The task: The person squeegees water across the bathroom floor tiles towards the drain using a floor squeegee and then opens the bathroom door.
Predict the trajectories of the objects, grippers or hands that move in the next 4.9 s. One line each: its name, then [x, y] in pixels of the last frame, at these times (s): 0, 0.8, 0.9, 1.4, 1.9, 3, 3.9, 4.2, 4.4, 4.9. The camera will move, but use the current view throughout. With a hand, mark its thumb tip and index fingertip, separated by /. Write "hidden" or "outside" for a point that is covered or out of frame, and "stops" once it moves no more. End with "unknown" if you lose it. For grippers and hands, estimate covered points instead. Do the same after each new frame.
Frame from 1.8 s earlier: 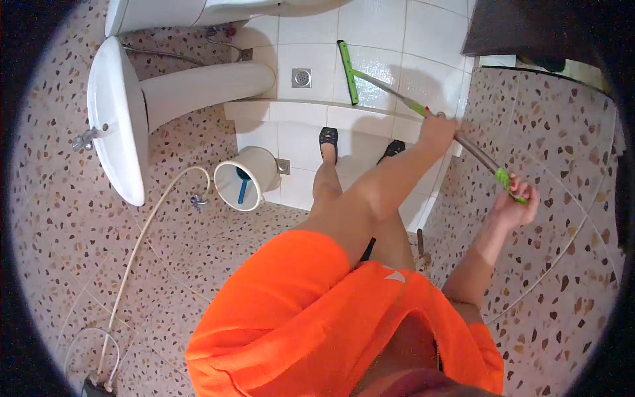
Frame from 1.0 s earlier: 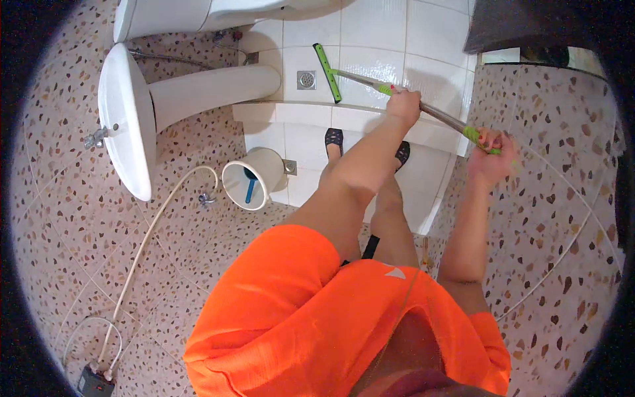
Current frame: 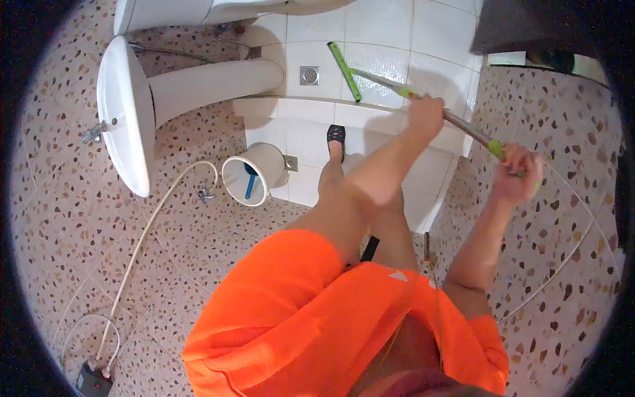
green floor squeegee with metal pole: [404, 91] [355, 71] [340, 61] [320, 112] [434, 102] [379, 104] [340, 82] [298, 95] [294, 79] [296, 70]
left hand: [439, 112]/[437, 111] [362, 68]/[357, 65] [347, 57]/[340, 52] [353, 136]/[347, 125] [473, 138]/[476, 127] [419, 128]/[414, 122] [397, 92]/[386, 83] [348, 86]/[335, 83] [348, 70]/[337, 67] [352, 71]/[344, 68]
right hand: [531, 162]/[527, 172] [398, 106]/[406, 111] [367, 100]/[375, 103] [367, 212]/[365, 213] [563, 221]/[552, 220] [486, 187]/[480, 194] [495, 129]/[479, 124] [356, 63]/[365, 76] [358, 31]/[370, 45] [368, 37]/[377, 45]

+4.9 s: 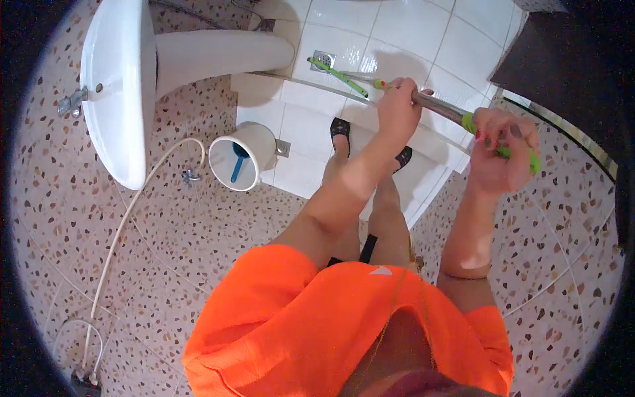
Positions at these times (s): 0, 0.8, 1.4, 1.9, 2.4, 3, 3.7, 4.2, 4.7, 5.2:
green floor squeegee with metal pole: [379, 84] [390, 56] [464, 147] [472, 156] [410, 134] [483, 166] [431, 133] [373, 109] [305, 90] [300, 132]
left hand: [417, 95]/[411, 90] [372, 57]/[370, 66] [480, 170]/[483, 166] [490, 182]/[490, 176] [428, 151]/[427, 146] [499, 206]/[501, 197] [449, 159]/[451, 150] [407, 133]/[407, 126] [349, 112]/[339, 108] [339, 160]/[330, 155]
right hand: [513, 131]/[511, 138] [398, 157]/[407, 155] [541, 273]/[535, 270] [549, 261]/[541, 263] [484, 235]/[481, 240] [547, 295]/[537, 297] [512, 234]/[506, 238] [471, 215]/[468, 221] [322, 207]/[325, 211] [313, 261]/[315, 264]

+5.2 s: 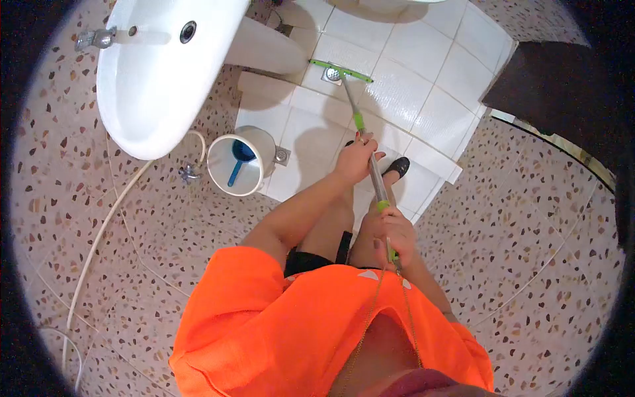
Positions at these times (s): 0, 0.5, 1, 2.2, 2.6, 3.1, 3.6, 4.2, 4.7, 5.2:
green floor squeegee with metal pole: [359, 121] [363, 88] [455, 142] [445, 101] [414, 85] [422, 94] [463, 128] [423, 110] [407, 81] [412, 102]
left hand: [381, 155]/[371, 150] [369, 117]/[372, 109] [468, 181]/[469, 179] [459, 116]/[455, 104] [433, 95]/[430, 86] [448, 115]/[448, 107] [482, 157]/[483, 152] [435, 137]/[437, 134] [413, 105]/[407, 99] [409, 128]/[411, 122]
right hand: [378, 243]/[383, 245] [405, 175]/[409, 172] [525, 255]/[519, 250] [553, 159]/[541, 157] [505, 100]/[503, 104] [539, 145]/[533, 149] [551, 213]/[545, 220] [510, 188]/[506, 192] [448, 169]/[444, 173] [469, 198]/[464, 197]

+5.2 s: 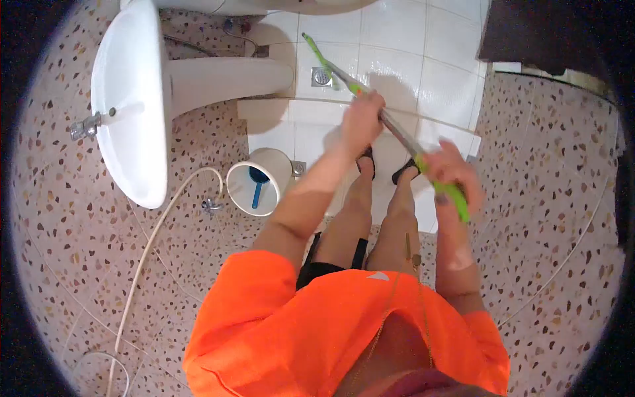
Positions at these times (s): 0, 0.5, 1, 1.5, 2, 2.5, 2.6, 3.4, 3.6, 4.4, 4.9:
green floor squeegee with metal pole: [355, 88] [397, 101] [424, 114] [406, 89] [378, 125] [493, 127] [476, 127] [562, 189] [570, 182] hidden hidden
left hand: [380, 113]/[380, 107] [415, 130]/[418, 122] [447, 137]/[447, 134] [414, 109]/[415, 102] [393, 148]/[387, 144] [483, 150]/[481, 142] [462, 155]/[460, 148] unknown
right hand: [436, 180]/[432, 179] [493, 201]/[486, 196] [528, 188]/[520, 194] [490, 168]/[489, 168] [428, 234]/[431, 235] [464, 200]/[470, 202] [440, 231]/[447, 230] [555, 205]/[557, 206] [570, 203]/[571, 202] unknown

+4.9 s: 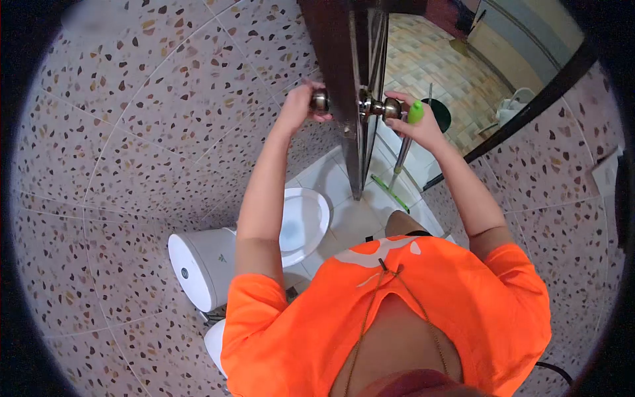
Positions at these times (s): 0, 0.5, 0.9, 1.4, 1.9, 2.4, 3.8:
green floor squeegee with metal pole: [402, 159] [394, 141] [399, 153] [403, 160] [400, 162] [396, 161] [423, 160]
dark brown door with metal knob: [352, 79] [342, 81] [351, 86] [389, 65] [419, 56] [422, 58] [346, 83]
left hand: [318, 85]/[325, 90] [313, 73]/[317, 80] [319, 85]/[326, 82] [333, 90]/[338, 90] [339, 100]/[341, 84] [343, 116]/[341, 86] [359, 104]/[307, 70]
right hand: [388, 123]/[386, 96] [372, 121]/[368, 96] [387, 127]/[388, 91] [403, 123]/[403, 98] [418, 125]/[422, 101] [417, 126]/[420, 100] [430, 125]/[427, 116]

